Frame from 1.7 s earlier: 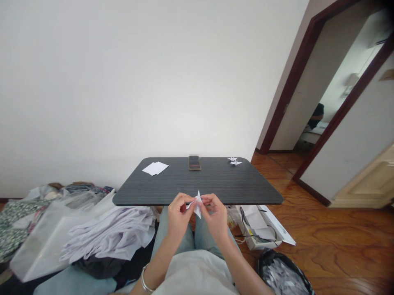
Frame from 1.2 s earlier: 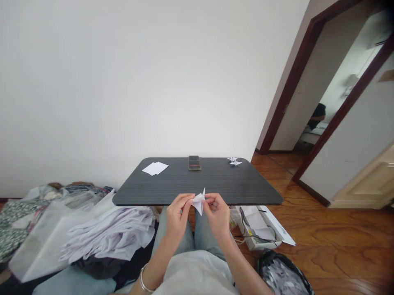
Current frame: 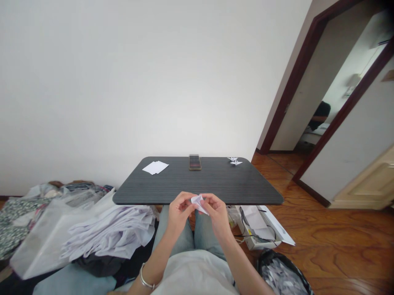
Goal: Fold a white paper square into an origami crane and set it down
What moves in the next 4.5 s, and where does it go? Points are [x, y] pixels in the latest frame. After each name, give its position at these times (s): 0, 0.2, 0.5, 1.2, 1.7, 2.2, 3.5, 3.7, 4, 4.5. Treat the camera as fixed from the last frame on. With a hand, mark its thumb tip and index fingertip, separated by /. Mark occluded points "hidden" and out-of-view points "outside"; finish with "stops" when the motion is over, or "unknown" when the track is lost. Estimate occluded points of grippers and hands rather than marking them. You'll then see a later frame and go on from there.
folded white origami paper: [198, 202] [197, 203] [197, 205] [197, 209] [197, 212] [197, 213] [199, 215] stops
left hand: [198, 205]/[198, 199] [198, 203]/[197, 198] [199, 204]/[197, 197] [199, 207]/[202, 201] [197, 204]/[198, 204] [198, 206]/[199, 208] [199, 209]/[196, 213] stops
right hand: [201, 200]/[200, 198] [199, 201]/[199, 201] [199, 200]/[199, 202] [199, 203]/[196, 201] [202, 201]/[199, 205] [201, 201]/[199, 205] [202, 201]/[200, 206] stops

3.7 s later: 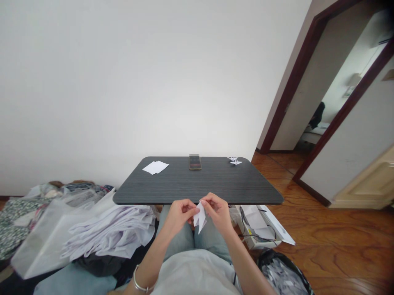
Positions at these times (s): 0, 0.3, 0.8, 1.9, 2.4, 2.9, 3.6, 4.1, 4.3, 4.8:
folded white origami paper: [199, 216] [199, 217] [200, 216] [197, 199] [198, 200] [197, 202] [198, 202] [195, 198] stops
left hand: [200, 210]/[197, 213] [200, 210]/[197, 213] [201, 209]/[198, 211] [193, 200]/[193, 200] [193, 202]/[195, 203] [195, 201]/[191, 197] [195, 201]/[192, 195] [194, 199]/[189, 196] [193, 200]/[188, 193] [193, 199]/[186, 188]
right hand: [202, 202]/[201, 207] [202, 202]/[201, 208] [204, 200]/[204, 207] [205, 198]/[203, 196] [203, 201]/[203, 197] [204, 202]/[202, 205] [202, 200]/[202, 210] [198, 203]/[200, 208] [197, 204]/[199, 211] [196, 206]/[197, 212]

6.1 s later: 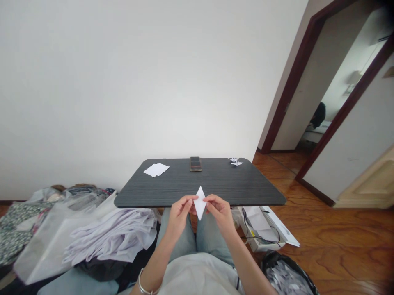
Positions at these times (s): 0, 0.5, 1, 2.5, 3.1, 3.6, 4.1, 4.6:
folded white origami paper: [200, 202] [200, 203] [200, 204] [200, 205] [199, 206] [198, 207] [196, 208] [195, 209]
left hand: [195, 201]/[199, 199] [197, 204]/[199, 199] [198, 207]/[199, 202] [199, 203]/[195, 198] [199, 203]/[197, 200] [198, 201]/[196, 208] [196, 199]/[194, 206] [192, 196]/[191, 204]
right hand: [206, 202]/[203, 202] [204, 204]/[203, 201] [204, 204]/[202, 204] [204, 201]/[206, 206] [203, 201]/[207, 197] [199, 203]/[203, 211] [197, 206]/[201, 212] [193, 210]/[198, 215]

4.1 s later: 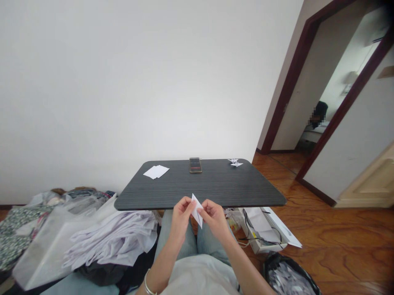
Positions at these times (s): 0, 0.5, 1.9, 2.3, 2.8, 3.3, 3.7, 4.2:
folded white origami paper: [196, 211] [195, 211] [194, 203] stops
left hand: [196, 201]/[194, 208] [192, 198]/[191, 206] [197, 204]/[191, 193] [189, 198]/[189, 197] [190, 202]/[189, 194] [190, 199]/[186, 196] [194, 202]/[189, 199] [186, 197]/[188, 196]

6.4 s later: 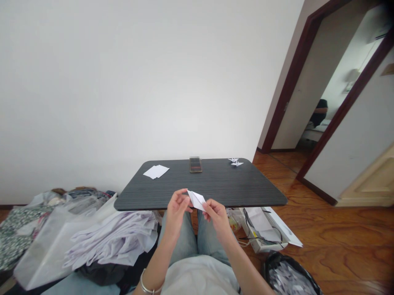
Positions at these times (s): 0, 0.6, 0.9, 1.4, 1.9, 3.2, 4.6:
folded white origami paper: [196, 200] [199, 207] [197, 206] [199, 208] [200, 205] [201, 204] [199, 210]
left hand: [189, 197]/[187, 191] [197, 203]/[191, 189] [195, 202]/[191, 192] [198, 203]/[194, 202] [197, 204]/[195, 206] [198, 205]/[198, 210] [195, 208]/[197, 213]
right hand: [203, 203]/[205, 213] [205, 202]/[203, 202] [204, 204]/[202, 204] [201, 206]/[202, 204] [203, 203]/[204, 206] [203, 205]/[202, 209] [202, 213]/[203, 216]

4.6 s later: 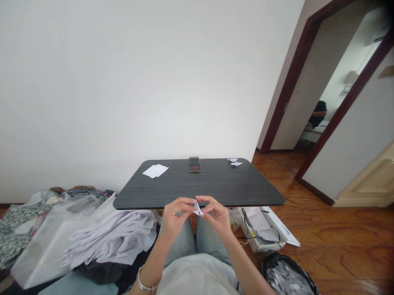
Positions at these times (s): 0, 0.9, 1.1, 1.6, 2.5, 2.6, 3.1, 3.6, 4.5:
left hand: [194, 208]/[196, 212] [196, 208]/[195, 205] [197, 207]/[197, 208] [199, 204]/[196, 204] [204, 209]/[199, 210] [204, 210]/[199, 212] [203, 207]/[197, 215] [203, 209]/[197, 216] [200, 204]/[196, 213]
right hand: [200, 212]/[202, 216] [202, 208]/[201, 204] [203, 207]/[202, 208] [201, 205]/[201, 208] [202, 201]/[201, 205] [201, 201]/[201, 205] [202, 200]/[202, 204] [204, 198]/[204, 202] [201, 202]/[203, 209]

